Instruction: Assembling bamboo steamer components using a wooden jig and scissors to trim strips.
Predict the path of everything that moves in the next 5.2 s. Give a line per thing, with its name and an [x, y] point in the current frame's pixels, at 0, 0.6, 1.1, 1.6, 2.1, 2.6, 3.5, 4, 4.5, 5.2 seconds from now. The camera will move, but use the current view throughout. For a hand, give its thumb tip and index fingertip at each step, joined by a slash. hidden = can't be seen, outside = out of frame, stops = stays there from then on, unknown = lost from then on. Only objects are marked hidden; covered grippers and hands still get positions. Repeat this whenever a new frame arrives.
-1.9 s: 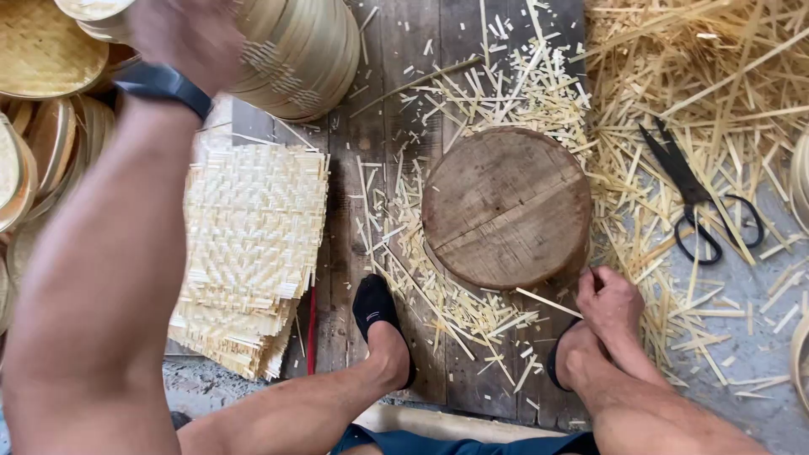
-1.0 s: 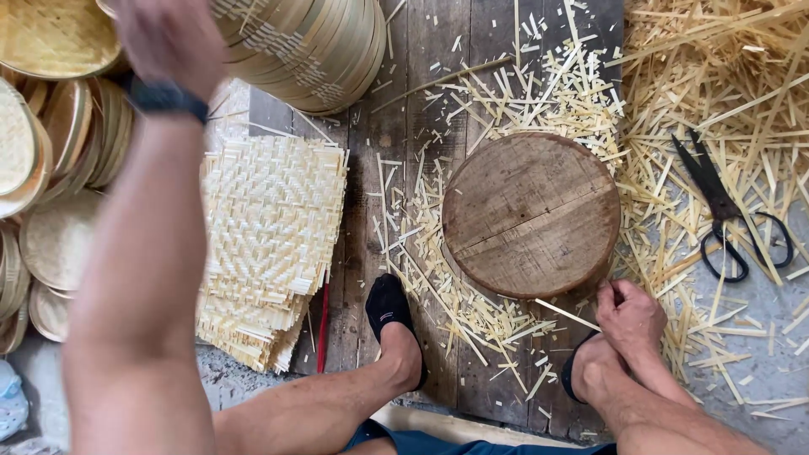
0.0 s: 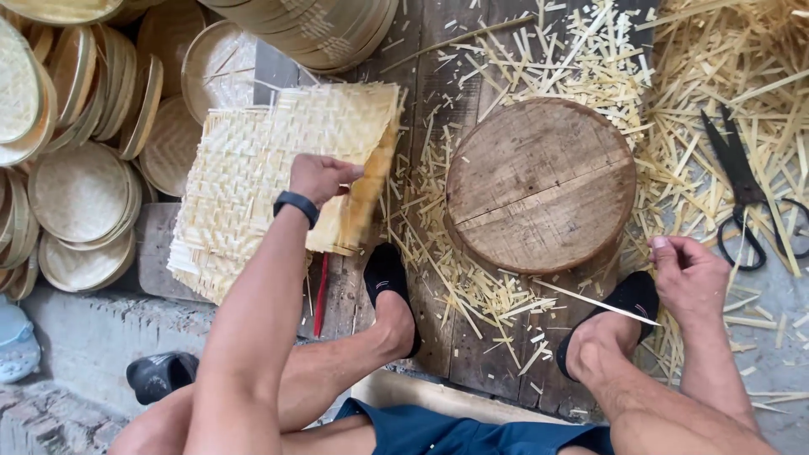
woven bamboo mat: [331, 162] [565, 185] [541, 190] [581, 170] [540, 172] [521, 170] [509, 166] [540, 172] stops
bamboo hoop: hidden hidden hidden hidden hidden hidden outside outside [749, 278] [691, 371]
left hand: [359, 170]/[354, 169] [502, 307]/[520, 278] [455, 189]/[432, 192] [511, 217]/[509, 217] [454, 175]/[429, 179] [454, 174]/[434, 175] [448, 169]/[413, 134] [549, 100]/[504, 39] [610, 174]/[657, 192] [551, 182]/[572, 266]
right hand: [659, 239]/[653, 243] [720, 209]/[680, 190] [620, 221]/[641, 218] [523, 235]/[533, 189] [530, 228]/[537, 183] outside outside unknown

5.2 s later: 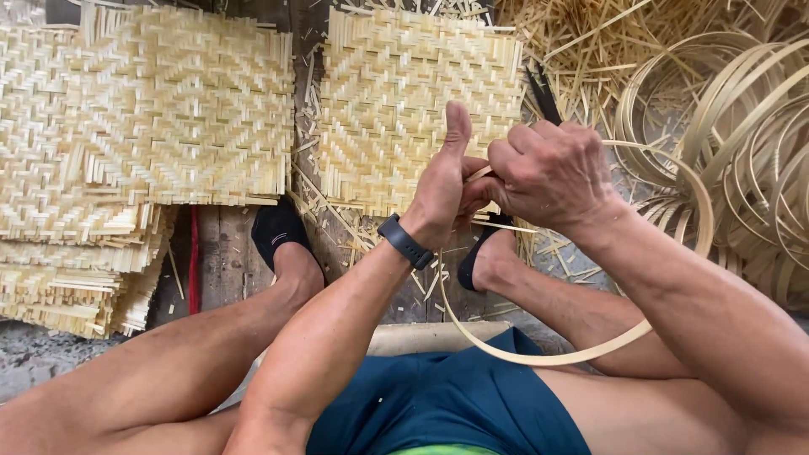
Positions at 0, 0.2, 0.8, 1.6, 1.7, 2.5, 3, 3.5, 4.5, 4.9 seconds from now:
bamboo hoop: [575, 253] [556, 207] [507, 75] [488, 200] [489, 208] [431, 96] [419, 112] [414, 115] [410, 135] [424, 131]
left hand: [447, 111]/[472, 193] [467, 115]/[487, 171] [338, 90]/[371, 132] [378, 105]/[393, 143] [401, 117]/[408, 152] [295, 97]/[328, 101] [316, 111]/[310, 102] [327, 123]/[318, 113] [328, 130]/[316, 115] [419, 40]/[417, 33]
right hand: [461, 177]/[522, 171] [516, 135]/[579, 130] [707, 21]/[626, 72] [596, 64]/[569, 104] [538, 92]/[539, 137] [552, 92]/[547, 73] [505, 110]/[509, 85] [495, 117]/[500, 107] [479, 136]/[495, 116] [379, 214]/[390, 161]

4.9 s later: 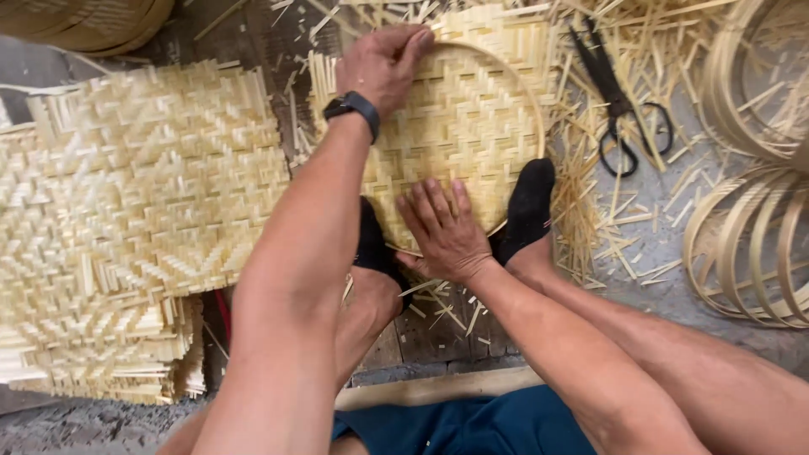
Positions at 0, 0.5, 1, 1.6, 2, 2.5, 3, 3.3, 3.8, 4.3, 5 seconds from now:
round wooden jig: hidden hidden hidden hidden hidden [457, 144] [458, 161] [455, 162] [447, 164] [450, 168] [455, 172]
black scissors: [617, 104] [617, 104] [617, 104] [617, 104] [617, 104] [617, 104] [613, 109] [595, 152] [556, 156] [537, 124] [553, 127]
woven bamboo mat: [440, 139] [448, 162] [443, 152] [429, 143] [426, 157] [448, 178] [456, 161] [453, 164] [445, 163] [447, 168] [451, 173]
bamboo hoop: [449, 149] [448, 166] [443, 156] [429, 144] [426, 159] [448, 181] [455, 163] [450, 165] [442, 166] [445, 169] [450, 173]
left hand: [432, 39]/[430, 27] [443, 41]/[421, 78] [385, 48]/[378, 61] [292, 132]/[297, 137] [310, 158]/[329, 178] [257, 146]/[312, 126] [454, 128]/[376, 116] [507, 170]/[449, 113] [495, 179]/[474, 121] [492, 192]/[477, 128] [469, 233]/[505, 177]
right hand: [403, 253]/[410, 195] [465, 52]/[472, 75] [520, 60]/[525, 106] [667, 82]/[678, 114] [560, 181]/[560, 184] [645, 97]/[572, 104] [610, 150]/[622, 136] [592, 197]/[619, 165] [549, 180]/[588, 174] [555, 151]/[583, 144] [574, 158]/[598, 140]

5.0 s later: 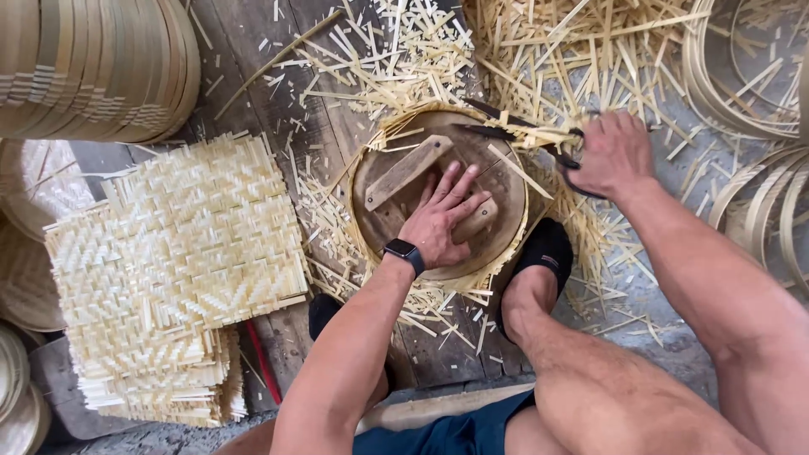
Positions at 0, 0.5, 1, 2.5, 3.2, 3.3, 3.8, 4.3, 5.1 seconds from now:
round wooden jig: [437, 196] [434, 197] [436, 195] [414, 205] [409, 200] [408, 200] [415, 201] [419, 204] [419, 210]
black scissors: [537, 135] [537, 141] [523, 126] [490, 134] [534, 143] [524, 141] [521, 143] [504, 137] [550, 98]
woven bamboo mat: [437, 196] [434, 196] [436, 194] [416, 203] [411, 197] [411, 196] [417, 199] [421, 203] [420, 209]
bamboo hoop: [437, 196] [434, 197] [436, 195] [417, 204] [412, 199] [411, 199] [418, 200] [421, 203] [420, 209]
left hand: [460, 254]/[487, 195] [492, 215]/[440, 167] [475, 241]/[457, 177] [466, 248]/[443, 172] [457, 250]/[438, 184] [487, 217]/[422, 181] [471, 254]/[441, 187] [447, 284]/[452, 206] [413, 290]/[449, 224]
right hand: [567, 162]/[590, 141] [563, 166]/[592, 138] [559, 147]/[578, 122] [511, 148]/[542, 135] [563, 150]/[583, 147] [543, 162]/[571, 154] [541, 156]/[565, 149] [522, 162]/[562, 144] [565, 124]/[595, 125]

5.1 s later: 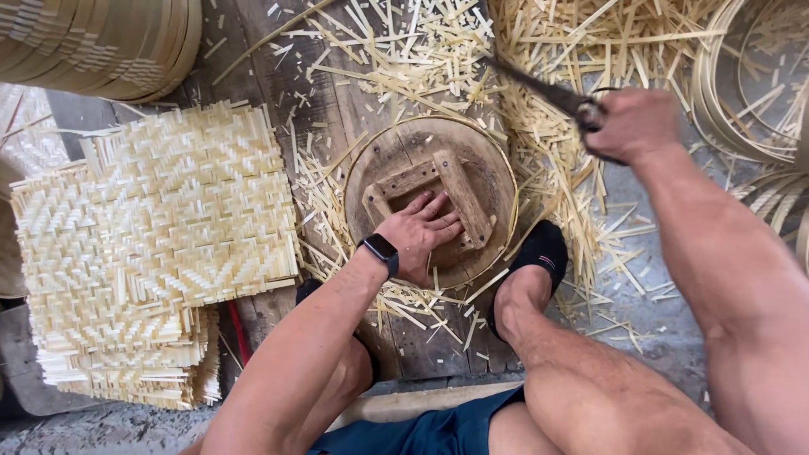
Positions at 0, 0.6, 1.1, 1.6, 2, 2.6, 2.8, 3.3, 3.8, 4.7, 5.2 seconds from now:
round wooden jig: [430, 202] [447, 202] [446, 197] [435, 205] [443, 196] [444, 170] [442, 178] [489, 166] [450, 183] [429, 168] [429, 168]
black scissors: [569, 102] [630, 96] stops
woven bamboo mat: [430, 202] [440, 206] [441, 199] [434, 203] [444, 193] [443, 164] [437, 172] [418, 124] [368, 123] [385, 6] hidden
bamboo hoop: [430, 202] [440, 206] [441, 199] [434, 203] [444, 193] [443, 164] [437, 172] [415, 124] [368, 123] [385, 6] hidden
left hand: [417, 282]/[459, 219] [479, 122]/[461, 119] [421, 100]/[408, 128] [362, 158]/[355, 158] [362, 214]/[361, 219] [407, 241]/[398, 241] [402, 234]/[391, 239] [377, 222]/[342, 167] [224, 123]/[258, 121] [314, 148]/[331, 132] unknown
right hand: [581, 130]/[610, 134] [513, 191]/[523, 186] [524, 201]/[535, 206] [518, 215]/[522, 205] [521, 212]/[535, 194] [523, 202]/[536, 192] [495, 176]/[514, 142] [572, 142]/[502, 127] [523, 193]/[500, 203] [530, 216]/[537, 225] [531, 219]/[536, 223]

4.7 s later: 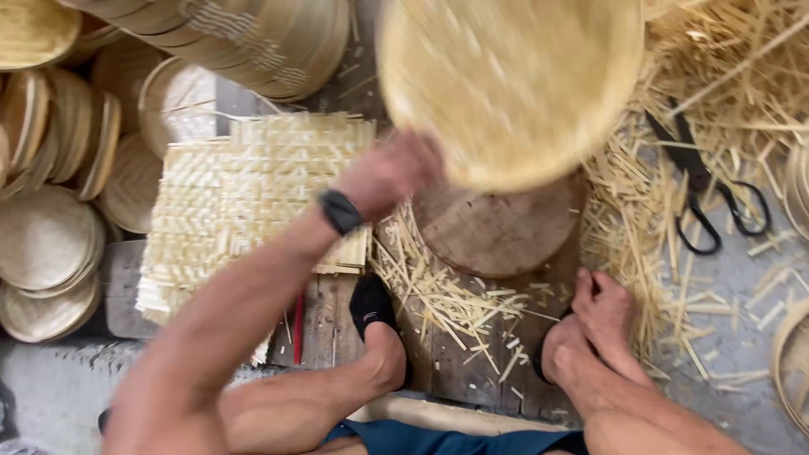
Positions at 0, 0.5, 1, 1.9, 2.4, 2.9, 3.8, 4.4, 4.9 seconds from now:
woven bamboo mat: [298, 192] [298, 192] [298, 192] [505, 181] [503, 205] [537, 189] [502, 186] [497, 175] [559, 222]
right hand: [581, 272]/[585, 284] [581, 275]/[584, 283] [585, 274]/[590, 286] [635, 238]/[602, 238] [584, 236]/[598, 227] [500, 242]/[502, 199] outside outside unknown

